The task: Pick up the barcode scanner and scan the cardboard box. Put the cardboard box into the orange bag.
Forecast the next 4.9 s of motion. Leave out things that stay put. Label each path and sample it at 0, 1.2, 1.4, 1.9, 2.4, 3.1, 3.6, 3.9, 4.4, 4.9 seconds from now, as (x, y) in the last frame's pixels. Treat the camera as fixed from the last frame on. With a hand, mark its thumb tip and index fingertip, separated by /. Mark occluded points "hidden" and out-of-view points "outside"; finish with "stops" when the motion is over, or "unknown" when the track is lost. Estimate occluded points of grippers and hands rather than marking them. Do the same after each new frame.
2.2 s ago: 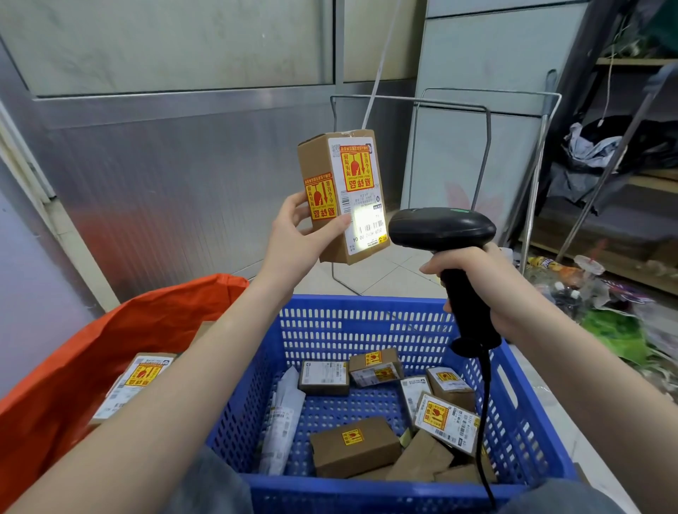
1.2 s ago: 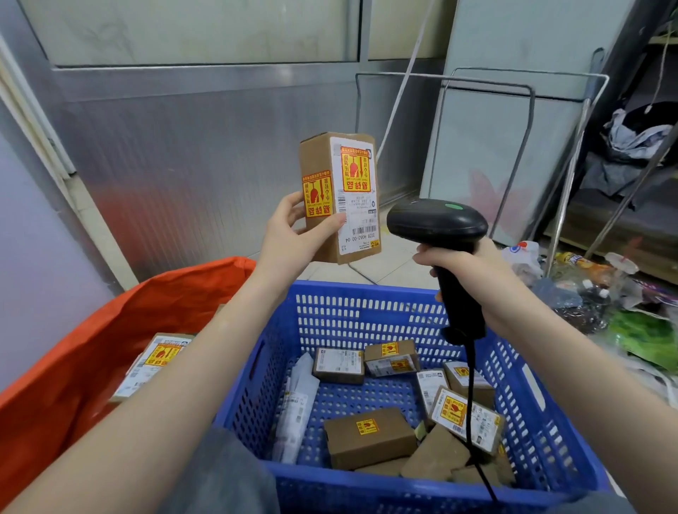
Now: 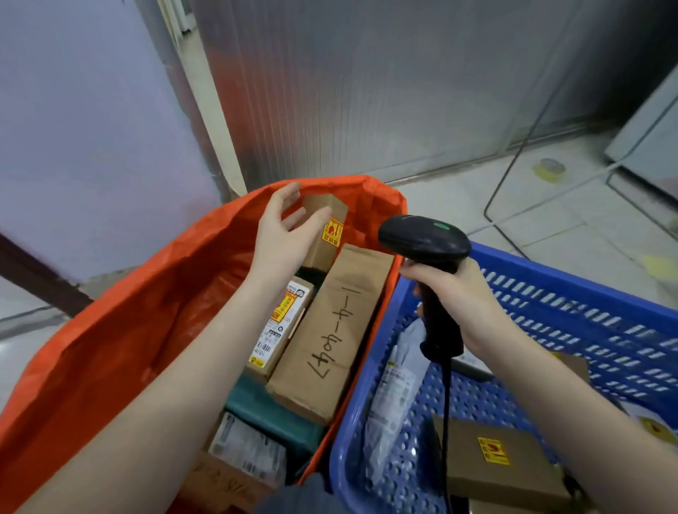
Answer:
black barcode scanner: (429, 258) outside outside (625, 399) (624, 401) outside hidden hidden hidden hidden
taped cardboard box with two fragile stickers: (570, 367) (570, 367) (570, 367) (546, 367) (548, 376) outside hidden hidden hidden hidden
left hand: (328, 204)/(300, 177) (620, 344)/(592, 306) (578, 351)/(557, 319) (537, 377)/(526, 344) (547, 393)/(531, 358) outside unknown
right hand: (398, 268)/(404, 269) outside (657, 412)/(659, 414) (600, 396)/(601, 398) (601, 398)/(602, 395) outside unknown

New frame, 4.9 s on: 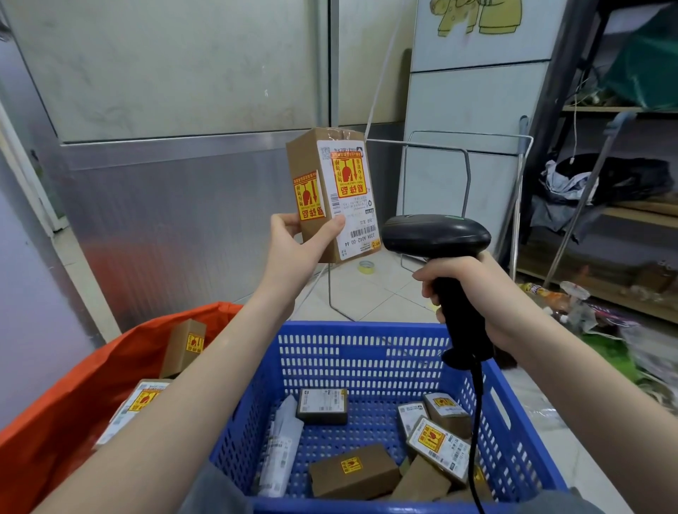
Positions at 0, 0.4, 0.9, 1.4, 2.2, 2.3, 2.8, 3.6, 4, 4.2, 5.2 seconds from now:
black barcode scanner: (444, 256) (409, 260) (265, 295) (165, 351) (204, 336) (228, 327) (397, 314) (460, 388) (456, 410) (457, 415) (433, 312)
taped cardboard box with two fragile stickers: (335, 195) (311, 209) (198, 269) (117, 354) (177, 373) stops
cardboard box with fragile sticker on label: (442, 448) (442, 448) (442, 448) (442, 448) (442, 448) (442, 448) (442, 448) (442, 448) (442, 448) (439, 444) (376, 301)
left hand: (334, 217)/(304, 212) (304, 231)/(279, 226) (174, 288)/(152, 286) (91, 367)/(59, 363) (144, 335)/(129, 322) (169, 322)/(155, 307) (334, 302)/(322, 285) (407, 377)/(395, 363) (417, 415)/(404, 405) (422, 426)/(408, 428) (357, 302)/(343, 306)
right hand: (411, 274)/(419, 280) (379, 272)/(379, 268) (242, 308)/(244, 309) (143, 365)/(144, 360) (185, 350)/(184, 347) (208, 339)/(209, 334) (376, 323)/(378, 316) (444, 394)/(446, 395) (442, 416)/(442, 418) (441, 419)/(444, 421) (414, 319)/(419, 321)

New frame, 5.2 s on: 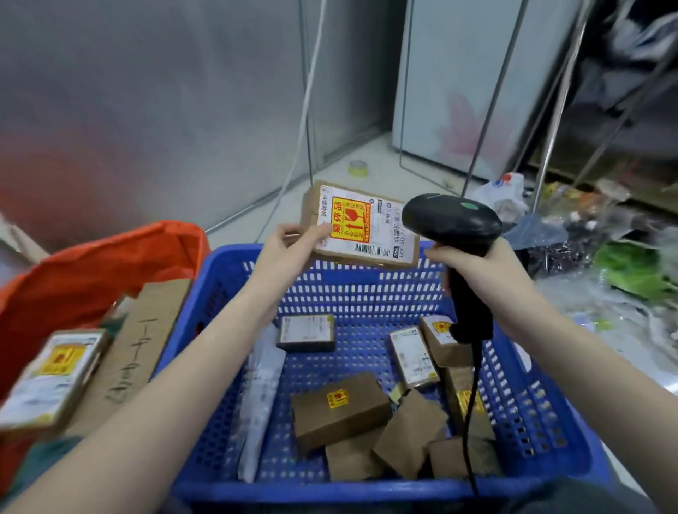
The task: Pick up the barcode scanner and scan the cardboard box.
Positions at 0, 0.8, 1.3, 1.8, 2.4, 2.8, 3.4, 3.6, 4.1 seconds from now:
black barcode scanner: (457, 242) (439, 181) (436, 183) (451, 180) (434, 186) (311, 203) (94, 281) (45, 311) (51, 333)
cardboard box with fragile sticker on label: (362, 226) (241, 102) (240, 87) (231, 99) (236, 114) (138, 152) outside outside outside
left hand: (332, 226)/(315, 230) (220, 151)/(198, 155) (219, 136)/(190, 139) (210, 144)/(180, 144) (210, 149)/(180, 148) (117, 171)/(87, 170) outside outside outside
right hand: (425, 251)/(431, 256) (380, 201)/(394, 226) (381, 220)/(397, 230) (396, 221)/(411, 235) (382, 218)/(394, 223) (262, 218)/(265, 188) (67, 298)/(63, 285) (16, 331)/(13, 314) (25, 350)/(24, 335)

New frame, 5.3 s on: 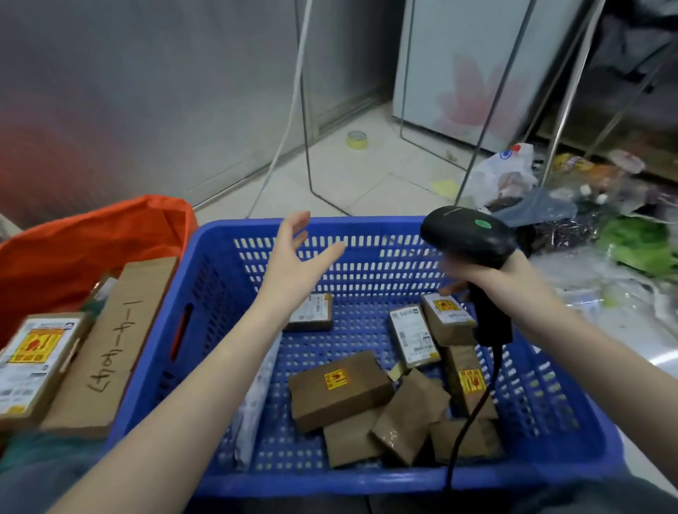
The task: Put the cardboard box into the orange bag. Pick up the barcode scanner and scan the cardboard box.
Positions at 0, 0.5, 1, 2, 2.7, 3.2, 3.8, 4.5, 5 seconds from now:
black barcode scanner: (474, 252) (485, 288) (474, 321) (492, 256) (508, 190) (524, 181) (563, 163) (317, 181) (29, 275)
cardboard box with large white label and sticker: (448, 318) (448, 318) (448, 318) (433, 254) (293, 63) outside outside outside outside
left hand: (340, 240)/(311, 209) (410, 288)/(385, 264) (435, 318)/(418, 316) (423, 276)/(413, 278) (323, 166)/(269, 143) (290, 143)/(207, 101) (242, 128)/(148, 84) (108, 170)/(57, 132) outside
right hand: (445, 273)/(443, 263) (461, 297)/(464, 300) (455, 325)/(454, 322) (461, 266)/(465, 259) (448, 223)/(470, 246) (440, 243)/(466, 270) (450, 233)/(494, 274) (239, 218)/(239, 157) outside

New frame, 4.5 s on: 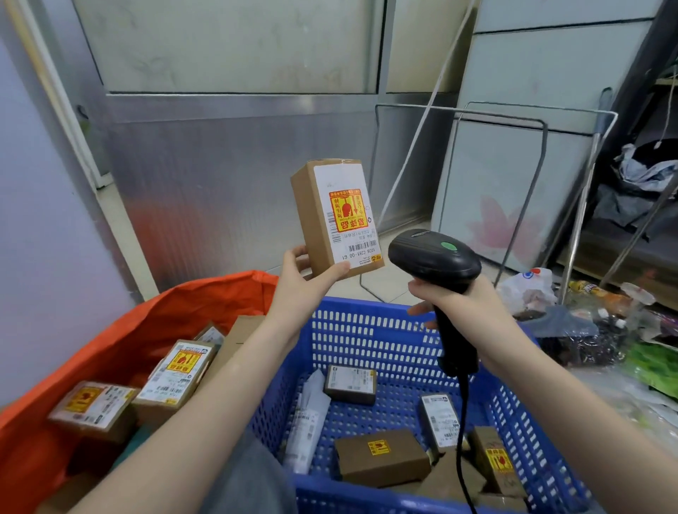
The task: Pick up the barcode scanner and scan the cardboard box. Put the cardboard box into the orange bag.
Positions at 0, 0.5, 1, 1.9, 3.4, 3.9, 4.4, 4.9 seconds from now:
black barcode scanner: (440, 276) (279, 301) (186, 346) (276, 334) (484, 403) (488, 424) (506, 398) (475, 316)
cardboard box with large white label and sticker: (337, 219) (200, 288) (83, 402) outside hidden hidden hidden hidden
cardboard box marked 4-2-2010: (451, 479) (451, 479) (451, 479) (451, 479) (451, 479) (451, 479) (458, 428) (425, 325)
left hand: (346, 261)/(312, 242) (198, 301)/(177, 286) (115, 361)/(102, 354) (225, 332)/(219, 316) (451, 415)/(431, 399) (466, 465)/(448, 444) (465, 422)/(442, 395) (397, 308)/(403, 312)
right hand: (408, 285)/(410, 264) (259, 312)/(257, 300) (168, 367)/(164, 355) (262, 351)/(259, 348) (471, 410)/(470, 409) (477, 435)/(476, 432) (490, 407)/(490, 405) (448, 321)/(449, 310)

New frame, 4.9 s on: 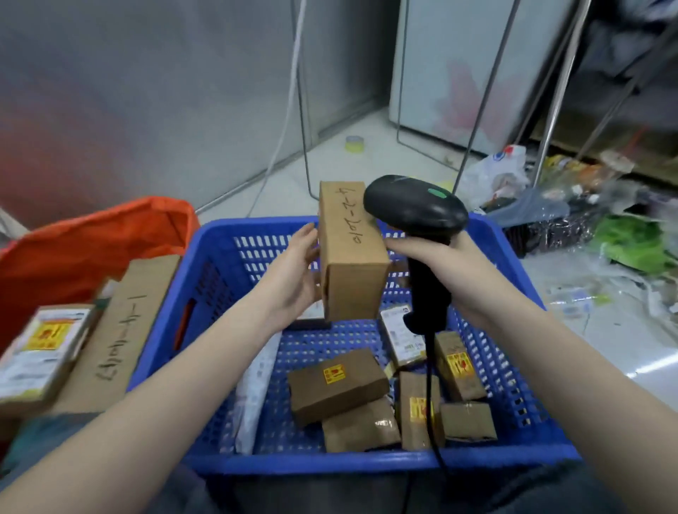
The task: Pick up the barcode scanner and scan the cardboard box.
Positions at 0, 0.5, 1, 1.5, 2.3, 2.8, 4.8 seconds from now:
black barcode scanner: (420, 226) (394, 224) (402, 230) (381, 244) (381, 249) (385, 249) (317, 233)
cardboard box marked 4-2-2010: (352, 249) (290, 232) (283, 222) (291, 252) (286, 265) (287, 268) (160, 251)
left hand: (317, 227)/(332, 230) (274, 207)/(307, 212) (247, 197)/(302, 207) (282, 216)/(310, 238) (287, 224)/(306, 250) (286, 223)/(308, 251) (160, 201)/(198, 228)
right hand: (380, 239)/(382, 222) (356, 236)/(355, 220) (367, 242)/(361, 232) (361, 268)/(375, 272) (359, 279)/(367, 284) (362, 275)/(370, 285) (300, 245)/(293, 258)

